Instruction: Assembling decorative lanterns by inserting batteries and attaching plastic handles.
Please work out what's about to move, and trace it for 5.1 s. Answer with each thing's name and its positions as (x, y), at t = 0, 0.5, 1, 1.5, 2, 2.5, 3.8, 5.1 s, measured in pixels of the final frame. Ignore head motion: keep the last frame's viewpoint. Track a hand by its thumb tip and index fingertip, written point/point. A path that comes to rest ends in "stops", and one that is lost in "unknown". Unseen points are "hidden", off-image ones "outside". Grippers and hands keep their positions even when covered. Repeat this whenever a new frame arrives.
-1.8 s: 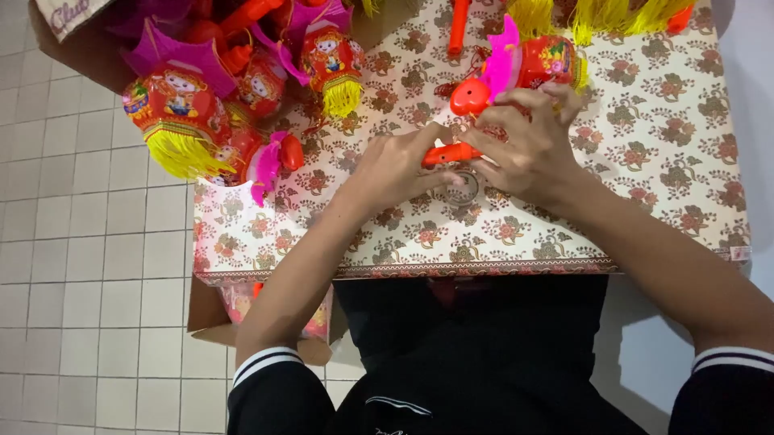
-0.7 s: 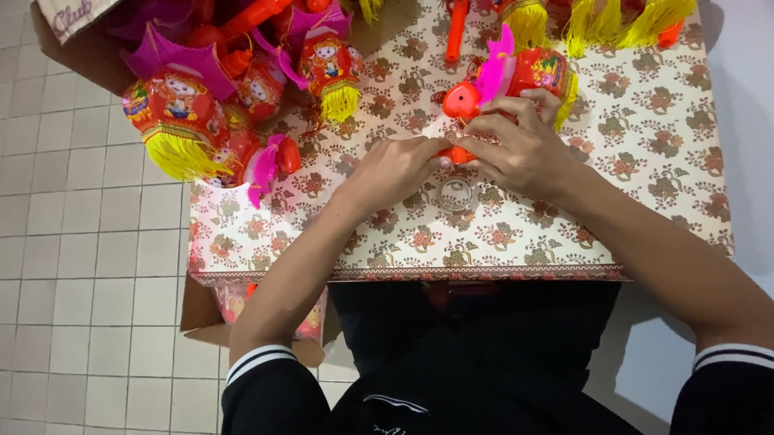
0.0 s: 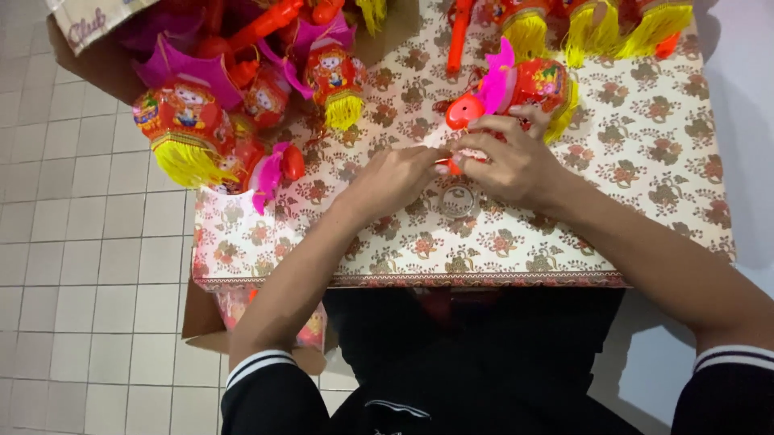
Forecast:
orange plastic lantern handle: (450, 164) (451, 162) (448, 159) (449, 159) (422, 134) (425, 151) (425, 148) (443, 142)
blue and white battery: hidden hidden hidden hidden (471, 164) (462, 199) stops
left hand: (444, 174)/(444, 164) (446, 174)/(452, 152) (446, 169)/(451, 151) (449, 171)/(452, 156) (425, 143)/(432, 129) (443, 160)/(462, 157) (436, 152)/(438, 139) (441, 155)/(448, 134)
right hand: (460, 162)/(472, 164) (461, 169)/(465, 161) (467, 167)/(466, 146) (476, 166)/(467, 149) (488, 163)/(493, 155) (462, 169)/(469, 153) (472, 188)/(477, 179) (469, 150)/(464, 134)

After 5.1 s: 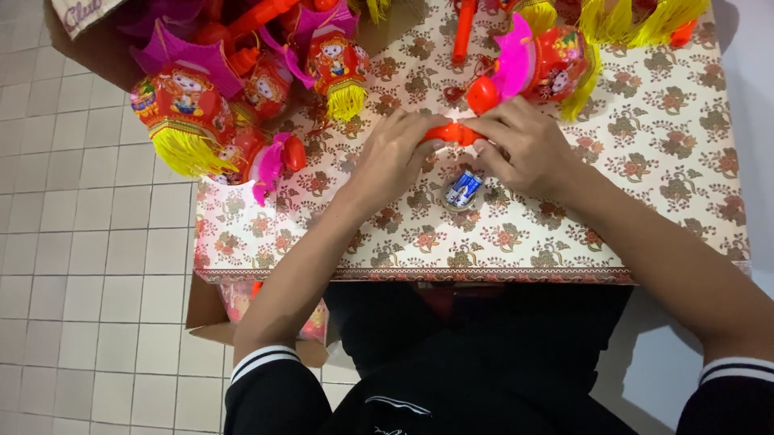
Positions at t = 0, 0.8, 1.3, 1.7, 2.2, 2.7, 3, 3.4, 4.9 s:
orange plastic lantern handle: (445, 133) (452, 145) (460, 147) (450, 157) (452, 157) (442, 147) (452, 150) (451, 151) (452, 140)
left hand: (443, 146)/(450, 124) (449, 152)/(455, 139) (452, 160)/(459, 143) (436, 157)/(451, 153) (442, 154)/(453, 149) (436, 142)/(452, 138) (440, 149)/(454, 143) (441, 149)/(453, 143) (440, 154)/(439, 128)
right hand: (472, 142)/(467, 125) (476, 154)/(467, 140) (469, 163)/(470, 140) (469, 161)/(467, 153) (467, 163)/(464, 151) (474, 155)/(470, 141) (468, 157)/(467, 143) (468, 153)/(468, 141) (478, 151)/(480, 129)

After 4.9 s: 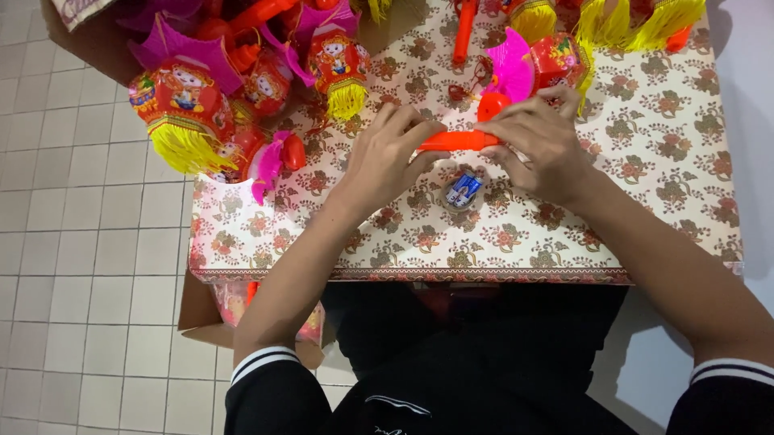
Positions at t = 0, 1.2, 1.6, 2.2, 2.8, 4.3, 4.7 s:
red lantern with pink top and yellow tassel: (550, 65) (550, 65) (550, 65) (550, 65) (551, 73) (431, 79) (421, 84)
orange plastic lantern handle: (455, 141) (452, 142) (456, 141) (454, 143) (426, 100) (361, 95) (355, 95)
left hand: (443, 155)/(442, 129) (443, 147)/(434, 142) (443, 151)/(437, 146) (448, 157)/(441, 137) (413, 116)/(419, 96) (388, 121)/(391, 82) (393, 130)/(387, 80)
right hand: (481, 153)/(482, 131) (479, 147)/(481, 130) (478, 145)/(479, 127) (476, 151)/(478, 133) (556, 104)/(560, 54) (480, 170)/(477, 168) (477, 170)/(471, 168)

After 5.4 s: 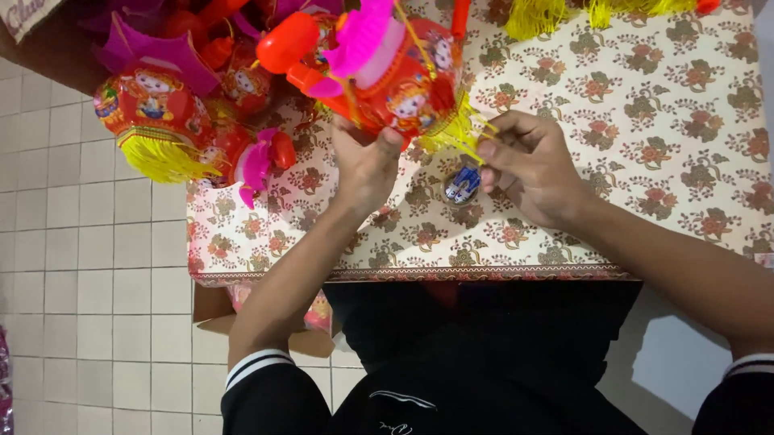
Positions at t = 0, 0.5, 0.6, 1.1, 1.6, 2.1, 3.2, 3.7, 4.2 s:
red lantern with pink top and yellow tassel: (405, 79) (438, 103) (424, 97) (436, 107) (436, 107) (419, 84) (512, 99) (518, 96) (513, 101)
orange plastic lantern handle: (329, 94) (385, 133) (364, 118) (371, 120) (378, 125) (363, 117) (389, 101) (395, 118) (391, 112)
left hand: (397, 135)/(367, 81) (418, 171)/(393, 115) (408, 166)/(388, 109) (414, 165)/(411, 91) (428, 173)/(410, 102) (414, 142)/(390, 79) (396, 113)/(423, 120) (370, 116)/(423, 95) (387, 117)/(417, 94)
right hand: (480, 145)/(479, 138) (477, 166)/(459, 170) (472, 169)/(461, 182) (471, 167)/(453, 165) (469, 174)/(451, 168) (462, 177)/(453, 166) (533, 104)/(533, 58) (551, 103)/(568, 54) (545, 103)/(542, 59)

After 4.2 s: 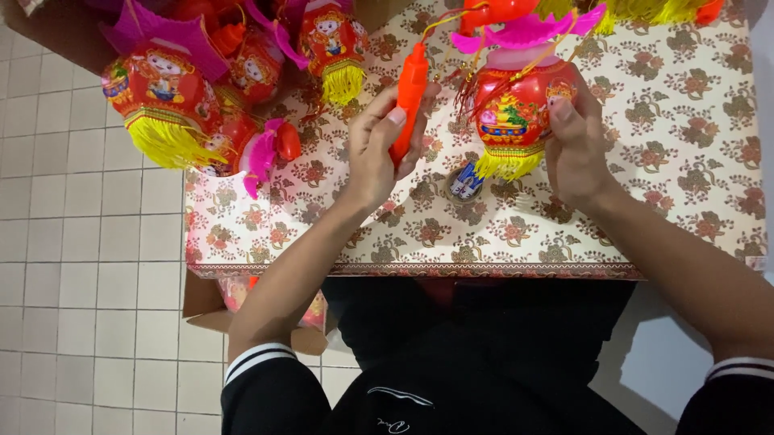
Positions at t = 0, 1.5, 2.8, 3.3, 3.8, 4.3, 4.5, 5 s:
red lantern with pink top and yellow tassel: (522, 99) (451, 87) outside (768, 28) outside stops
orange plastic lantern handle: (409, 101) (385, 98) (698, 78) (685, 48) (706, 47) stops
red lantern with pink top and yellow tassel: (331, 39) (331, 39) (331, 39) (331, 39) (331, 39) (331, 39) (355, 43) (340, 63)
left hand: (401, 108)/(431, 88) (469, 150)/(401, 64) (763, 74)/(711, 46) (712, 53)/(722, 69) (527, 68)/(528, 60) (391, 51)/outside (393, 65)/(380, 6) (316, 60)/(325, 28)
right hand: (554, 102)/(550, 60) (491, 133)/(497, 109) outside outside (701, 71)/(740, 27) (479, 113)/(487, 64) (460, 105)/(467, 65) (367, 95)/(342, 12)

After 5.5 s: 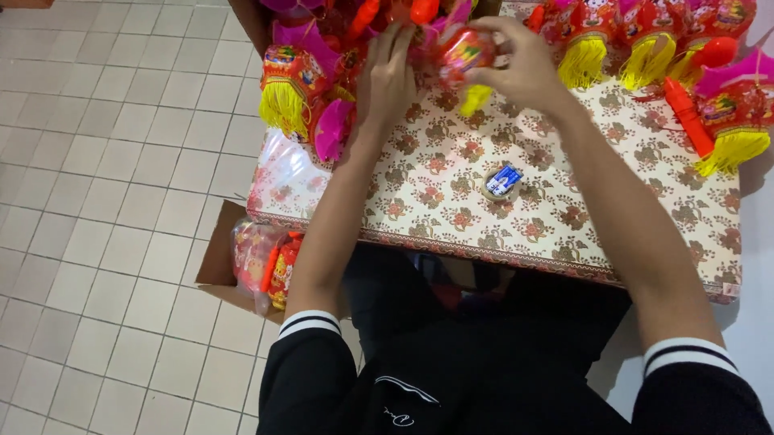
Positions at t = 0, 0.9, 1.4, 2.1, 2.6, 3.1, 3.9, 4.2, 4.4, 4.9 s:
red lantern with pink top and yellow tassel: (466, 54) (596, 79) (613, 98) (631, 91) stops
orange plastic lantern handle: (366, 17) (425, 82) (509, 79) (531, 120) (533, 124) (538, 125) (532, 128) (533, 129) (530, 129) (515, 124)
left hand: (398, 56)/(408, 26) (426, 57)/(429, 28) (486, 97)/(500, 74) (506, 120)/(517, 110) (531, 158)/(533, 115) (525, 137)/(530, 113) (516, 150)/(522, 125) (522, 144)/(525, 123) (518, 152)/(523, 127) (504, 124)/(528, 113)
right hand: (469, 79)/(470, 28) (641, 58)/(595, 43) (636, 92)/(613, 66) (529, 137)/(540, 116) (529, 143)/(541, 115) (533, 136)/(543, 115) (531, 140)/(545, 123) (526, 140)/(543, 124) (528, 139)/(544, 127) (522, 147)/(531, 143)

